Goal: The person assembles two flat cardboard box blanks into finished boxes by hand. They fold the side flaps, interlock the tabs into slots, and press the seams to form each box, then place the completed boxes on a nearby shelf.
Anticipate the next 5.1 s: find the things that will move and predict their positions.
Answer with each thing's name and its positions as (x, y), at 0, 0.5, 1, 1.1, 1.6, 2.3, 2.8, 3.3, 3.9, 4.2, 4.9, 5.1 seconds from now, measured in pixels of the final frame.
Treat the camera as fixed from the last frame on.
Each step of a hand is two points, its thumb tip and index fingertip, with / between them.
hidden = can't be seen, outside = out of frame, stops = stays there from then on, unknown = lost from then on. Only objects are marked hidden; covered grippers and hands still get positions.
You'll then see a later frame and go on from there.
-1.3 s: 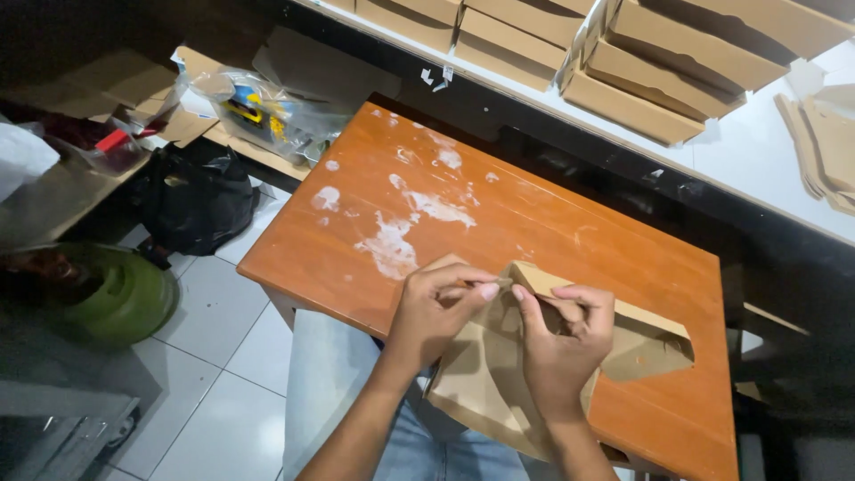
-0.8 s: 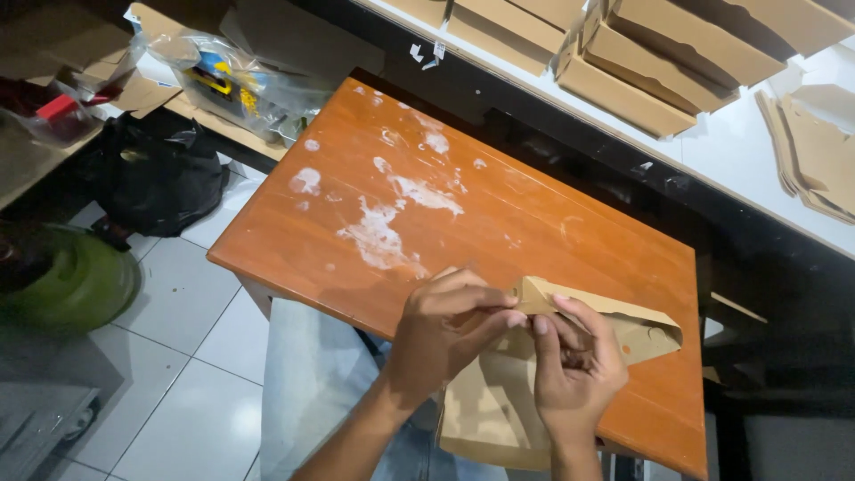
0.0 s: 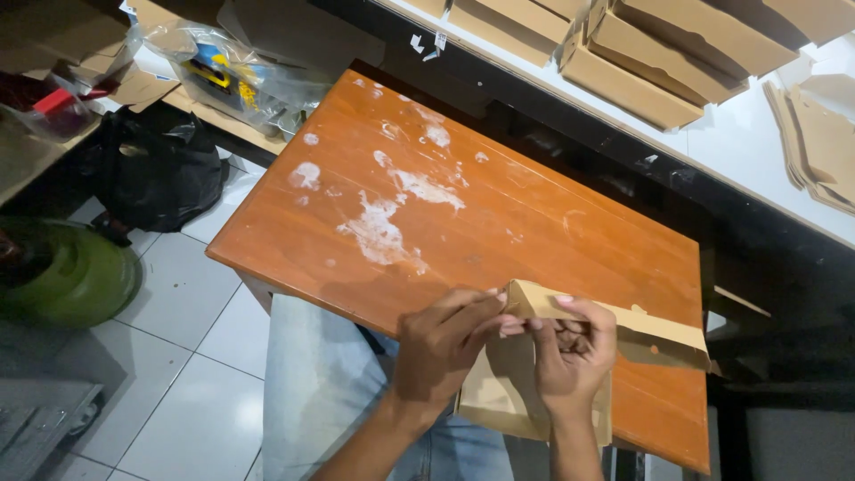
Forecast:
brown cardboard box: (568, 358) (569, 346) (575, 354) (575, 353) (570, 339) (561, 348) (562, 360) (550, 360) (536, 343) (559, 322) (520, 324) (506, 326)
left hand: (507, 317)/(503, 303) (511, 315)/(501, 304) (495, 311)/(488, 300) (493, 309)/(488, 301) (473, 288)/(498, 247) (618, 357)/(577, 302) (635, 349)/(622, 350) (617, 347)/(606, 353) (580, 342)/(598, 342) (596, 364)/(621, 360) (437, 284)/(470, 282) (424, 309)/(452, 297)
right hand: (540, 318)/(564, 306) (531, 317)/(565, 295) (511, 301)/(560, 278) (509, 303)/(552, 276) (499, 322)/(550, 278) (624, 340)/(636, 350) (650, 369)/(633, 352) (641, 365)/(631, 350) (592, 347)/(626, 316) (628, 341)/(637, 292) (588, 335)/(579, 315) (559, 352)/(569, 325)

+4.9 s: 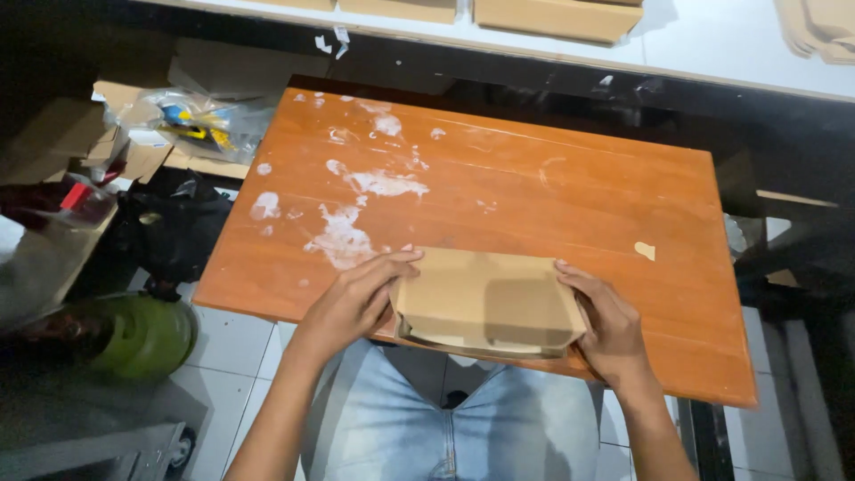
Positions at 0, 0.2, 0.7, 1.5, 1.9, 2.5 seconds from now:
brown cardboard box: (488, 302) (479, 306) (508, 319) (496, 301) (497, 303) (514, 290)
left hand: (387, 285)/(417, 274) (391, 309)/(412, 291) (427, 363)/(413, 306) (415, 303)/(429, 276) (413, 303)/(414, 277) (483, 335)/(449, 265)
right hand: (572, 294)/(555, 276) (546, 319)/(548, 289) (587, 318)/(567, 297) (581, 287)/(571, 255) (581, 295)/(583, 270) (586, 287)/(599, 282)

